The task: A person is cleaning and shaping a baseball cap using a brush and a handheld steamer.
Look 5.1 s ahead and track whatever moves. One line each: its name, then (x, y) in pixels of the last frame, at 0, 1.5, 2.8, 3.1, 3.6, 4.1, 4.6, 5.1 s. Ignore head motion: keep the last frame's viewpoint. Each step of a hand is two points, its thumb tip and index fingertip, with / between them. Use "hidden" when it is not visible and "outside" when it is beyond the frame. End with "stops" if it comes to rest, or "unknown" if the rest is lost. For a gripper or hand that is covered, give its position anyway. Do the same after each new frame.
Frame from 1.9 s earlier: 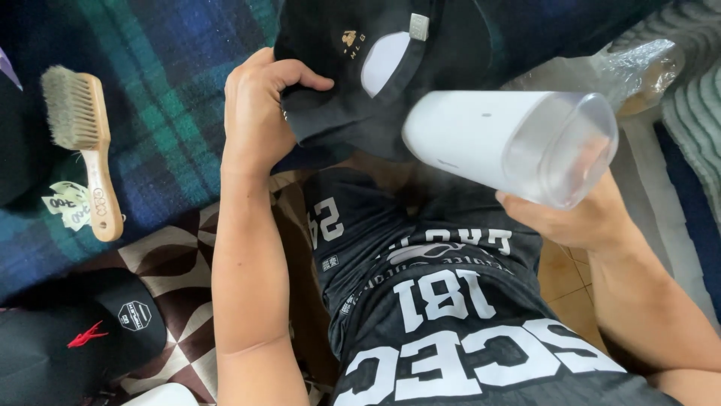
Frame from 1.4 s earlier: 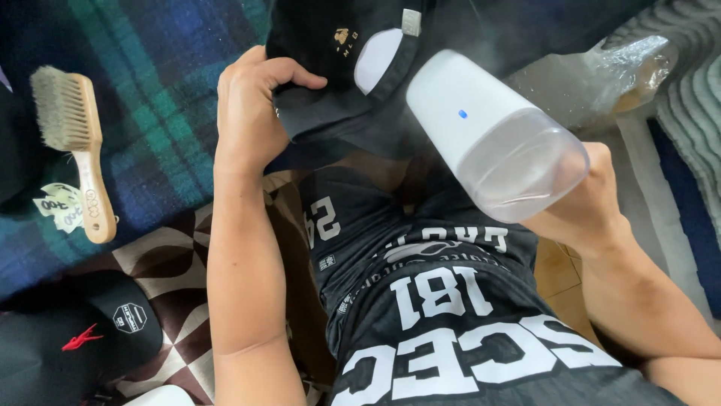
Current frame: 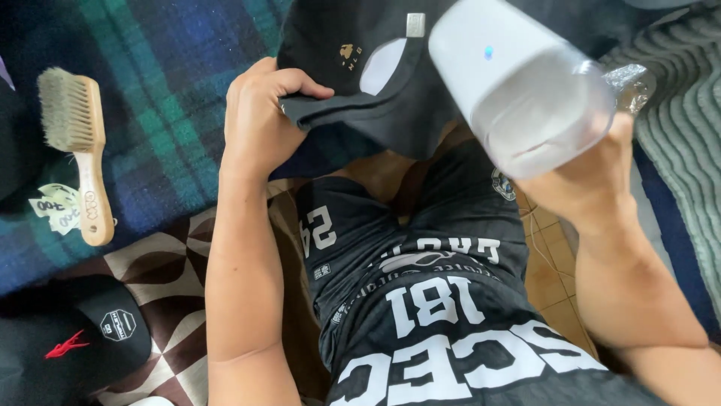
black embroidered Yankees cap: (372, 68) (372, 75) (377, 83) (375, 74) (371, 82) (368, 84) (373, 72) (376, 76)
white handheld steamer: (520, 88) (470, 159) (503, 145) (458, 163) (521, 132) (506, 126) (458, 170) (531, 80)
left hand: (316, 106)/(323, 92) (303, 118)/(316, 93) (306, 116)/(322, 92) (303, 118)/(319, 92) (313, 112)/(324, 91) (322, 113)/(322, 98) (305, 117)/(320, 90) (320, 112)/(328, 92)
right hand: (499, 132)/(537, 92) (480, 219)/(488, 174) (500, 200)/(538, 145) (470, 226)/(478, 174) (520, 186)/(542, 129) (497, 180)/(535, 128) (471, 231)/(481, 185) (511, 131)/(543, 89)

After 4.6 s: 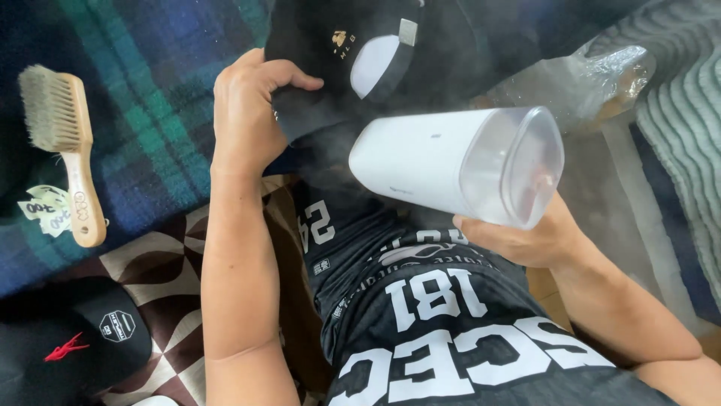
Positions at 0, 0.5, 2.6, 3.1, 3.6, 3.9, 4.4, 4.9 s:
black embroidered Yankees cap: (366, 62) (370, 66) (229, 87) (255, 78) (295, 64) outside outside outside
white handheld steamer: (456, 164) (532, 68) outside outside outside hidden hidden hidden
left hand: (297, 110)/(311, 81) (312, 105)/(319, 83) (148, 27)/(156, 26) unknown
right hand: (470, 225)/(479, 178) (511, 123)/(545, 78) outside outside outside outside (460, 11)/outside (386, 9)/outside

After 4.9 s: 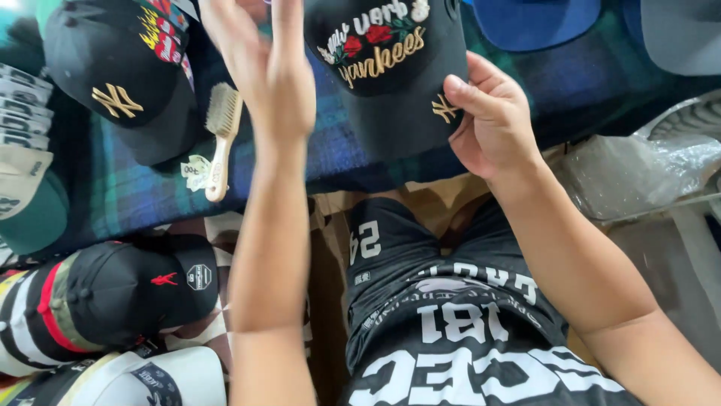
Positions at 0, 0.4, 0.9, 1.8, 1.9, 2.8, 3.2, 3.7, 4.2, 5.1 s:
black embroidered Yankees cap: (389, 68) (357, 59) (357, 55) (359, 60) (360, 65) (370, 69) (369, 64) (374, 61) (376, 66) (371, 96)
right hand: (451, 84)/(437, 49) (420, 82)/(423, 61) (370, 144)/(375, 80) (403, 78)/(402, 50) (404, 78)/(398, 52) (418, 80)/(415, 54) (431, 65)/(431, 31) (425, 72)/(428, 29) (428, 72)/(432, 25) (448, 105)/(454, 57)

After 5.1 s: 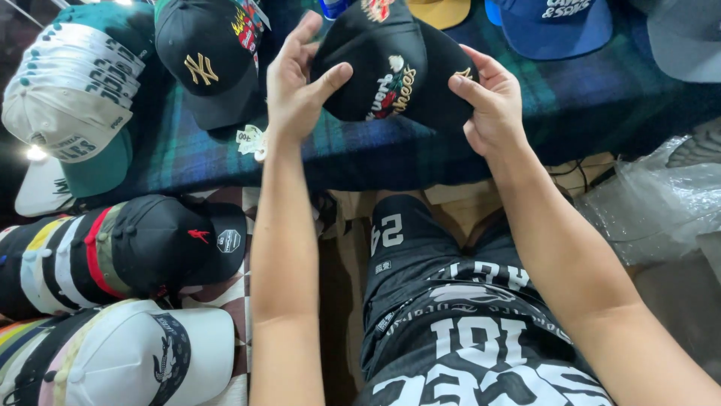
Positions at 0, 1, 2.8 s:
black embroidered Yankees cap: (392, 68) (401, 61) (423, 78)
left hand: (349, 71)/(312, 25) (302, 55)/(335, 41) (361, 94)/(386, 80)

